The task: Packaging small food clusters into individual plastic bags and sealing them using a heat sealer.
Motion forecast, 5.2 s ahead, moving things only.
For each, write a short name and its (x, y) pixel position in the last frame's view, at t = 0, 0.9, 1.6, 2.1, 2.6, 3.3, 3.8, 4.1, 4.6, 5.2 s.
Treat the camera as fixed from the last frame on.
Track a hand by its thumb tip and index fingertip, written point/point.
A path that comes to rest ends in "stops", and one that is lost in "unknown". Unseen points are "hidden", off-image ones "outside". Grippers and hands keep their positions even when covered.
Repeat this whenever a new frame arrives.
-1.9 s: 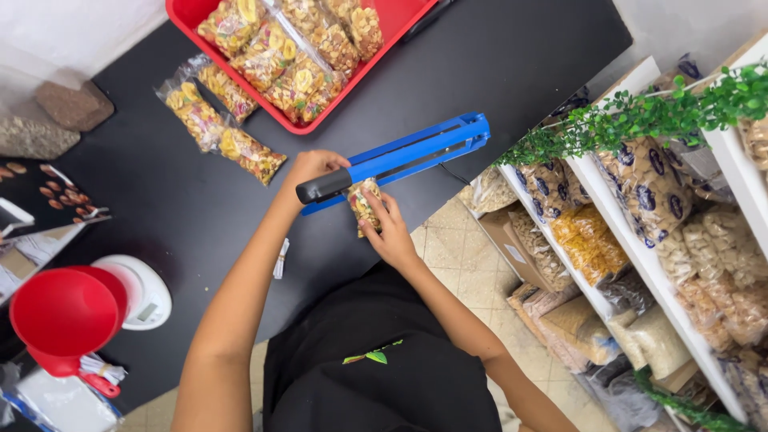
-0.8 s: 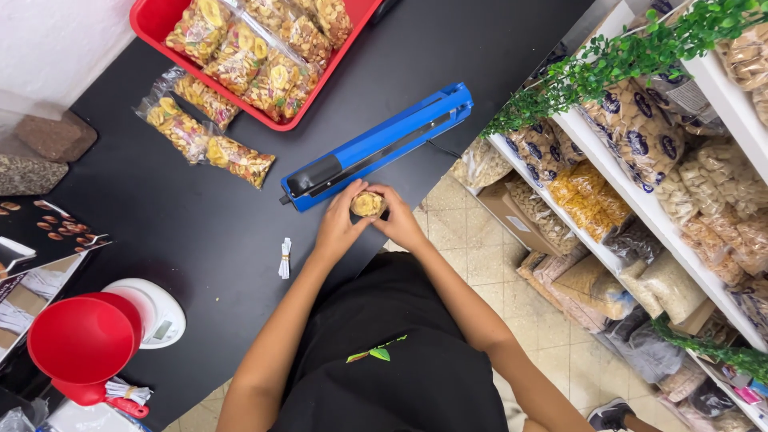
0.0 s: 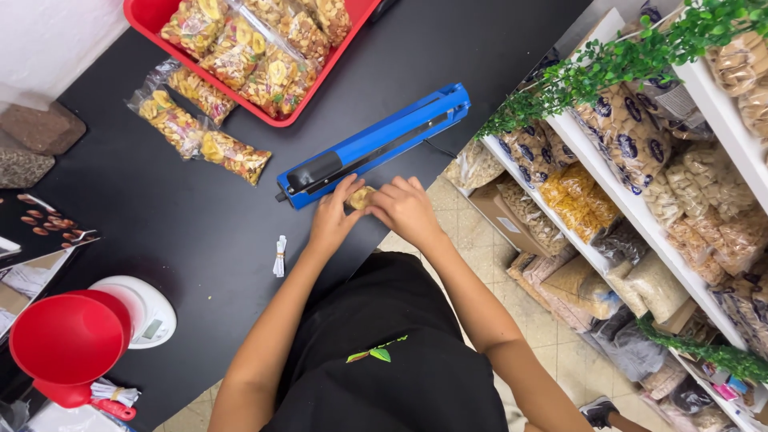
left hand: (368, 212)/(357, 172) (367, 211)/(354, 171) (365, 218)/(354, 173) (365, 212)/(356, 172) (349, 206)/(354, 193) (356, 195)/(355, 195) (350, 195)/(345, 176) (368, 217)/(351, 179) (379, 226)/(365, 191) (373, 225)/(358, 186)
right hand: (366, 207)/(372, 202) (374, 194)/(369, 186) (350, 197)/(356, 193) (364, 195)/(372, 195) (361, 197)/(363, 192) (364, 198)/(368, 197) (364, 197)/(365, 195) (366, 196)/(365, 194) (379, 201)/(376, 197) (373, 209)/(380, 203)

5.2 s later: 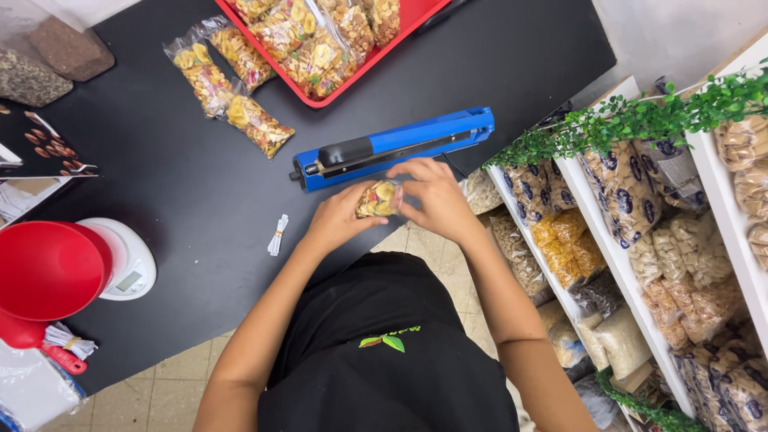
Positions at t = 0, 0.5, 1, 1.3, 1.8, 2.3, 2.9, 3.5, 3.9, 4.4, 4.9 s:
left hand: (386, 222)/(378, 182) (386, 227)/(384, 184) (383, 221)/(375, 179) (384, 221)/(377, 180) (379, 215)/(379, 176) (382, 221)/(380, 181) (384, 220)/(383, 194) (379, 229)/(377, 194) (379, 221)/(375, 215) (377, 209)/(373, 206) (376, 208)/(372, 206)
right hand: (393, 205)/(401, 201) (390, 204)/(397, 202) (393, 200)/(391, 200) (383, 213)/(385, 205) (378, 215)/(378, 212) (386, 220)/(383, 208) (399, 206)/(404, 204) (389, 213)/(391, 212) (392, 205)/(393, 204) (389, 206)/(391, 202) (387, 213)/(386, 204)

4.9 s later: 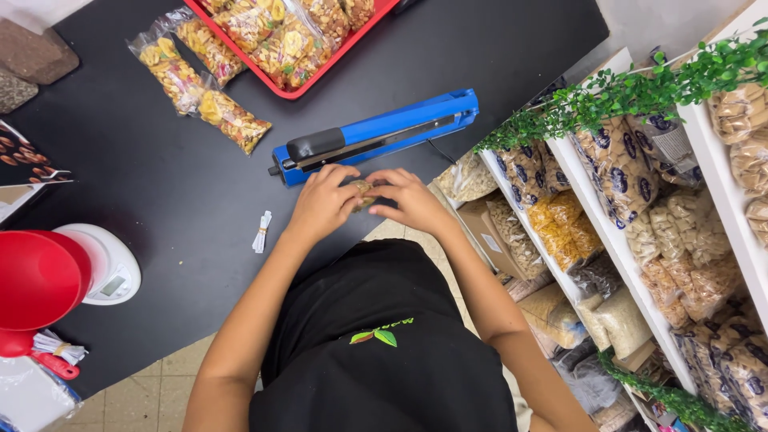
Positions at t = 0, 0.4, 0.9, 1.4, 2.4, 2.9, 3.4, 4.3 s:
small clear bag of granola and banana chips: (361, 194) (359, 195) (354, 199) (348, 195) (350, 206) (349, 198) stops
left hand: (358, 202)/(354, 201) (359, 199)/(361, 197) (357, 193)/(359, 192) (346, 220)/(338, 183) (363, 215)/(357, 186) (368, 224)/(357, 178) (369, 221)/(359, 172) (366, 219)/(359, 171)
right hand: (367, 207)/(367, 198) (369, 199)/(368, 186) (366, 198)/(368, 196) (368, 195)/(371, 193) (363, 200)/(364, 196) (363, 199)/(366, 197) (365, 188)/(365, 187) (367, 192)/(369, 195)

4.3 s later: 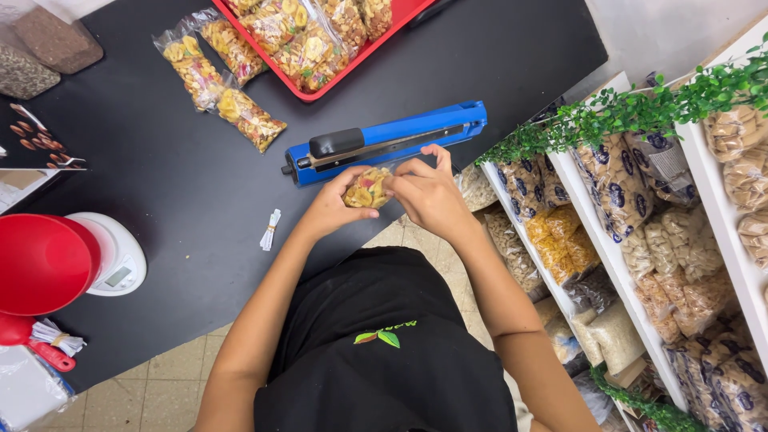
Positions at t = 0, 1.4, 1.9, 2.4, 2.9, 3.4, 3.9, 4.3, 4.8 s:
left hand: (379, 217)/(375, 170) (368, 218)/(366, 185) (370, 211)/(367, 184) (367, 209)/(366, 184) (368, 194)/(369, 186) (361, 186)/(366, 186) (362, 192)/(365, 189) (363, 208)/(364, 183) (364, 210)/(366, 185)
right hand: (386, 187)/(387, 190) (376, 209)/(377, 204) (374, 203)/(375, 197) (373, 200)/(377, 199) (378, 193)/(380, 197) (379, 191)/(381, 189) (373, 195)/(379, 197) (372, 201)/(373, 197) (380, 202)/(384, 200)

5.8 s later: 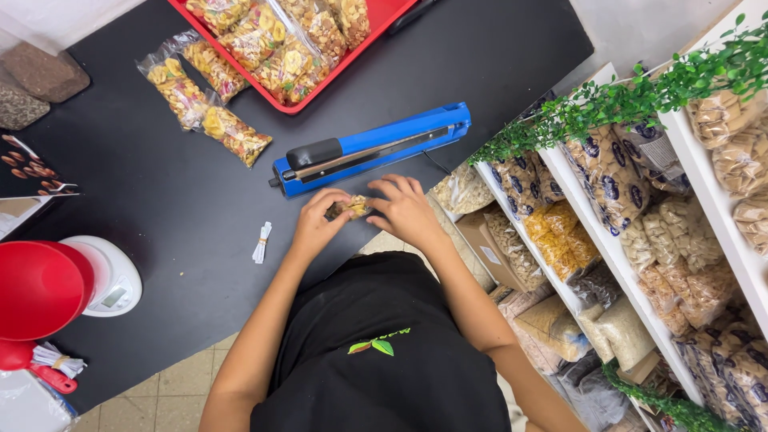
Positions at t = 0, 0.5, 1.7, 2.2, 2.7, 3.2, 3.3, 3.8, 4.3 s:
small clear bag of granola and banana chips: (349, 208) (350, 210) (348, 212) (344, 209) (333, 212) (339, 208) (338, 211) (344, 219) (341, 225)
left hand: (352, 211)/(350, 202) (346, 206)/(343, 208) (343, 206)/(343, 209) (336, 204)/(337, 207) (334, 213)/(326, 200) (337, 200)/(340, 199) (334, 197)/(338, 195) (318, 202)/(327, 196) (334, 247)/(332, 218)
right hand: (370, 222)/(368, 206) (367, 212)/(367, 206) (363, 211)/(362, 207) (360, 213)/(362, 209) (351, 205)/(351, 198) (350, 205)/(350, 189) (346, 213)/(346, 186) (338, 240)/(340, 190) (333, 244)/(336, 202)

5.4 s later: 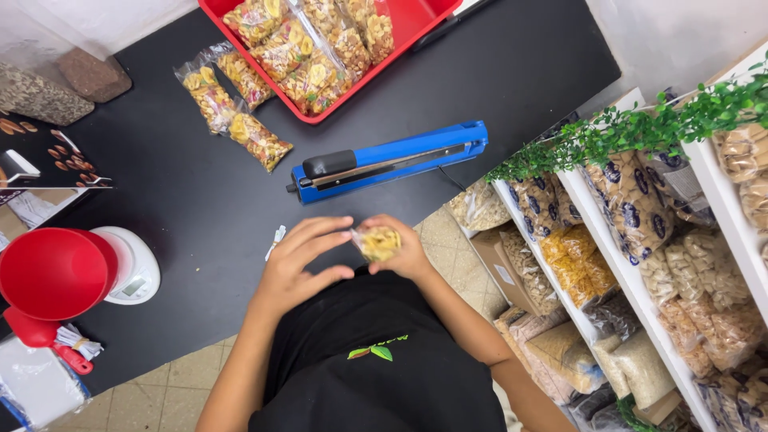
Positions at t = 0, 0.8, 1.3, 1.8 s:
small clear bag of granola and banana chips: (379, 244) (367, 221) (360, 222) (357, 224)
left hand: (355, 266)/(353, 232) (355, 211)/(358, 206) (349, 201)/(353, 203) (341, 205)/(346, 206)
right hand: (365, 269)/(367, 218) (353, 245)/(360, 202) (367, 215)/(364, 200) (374, 204)/(365, 205)

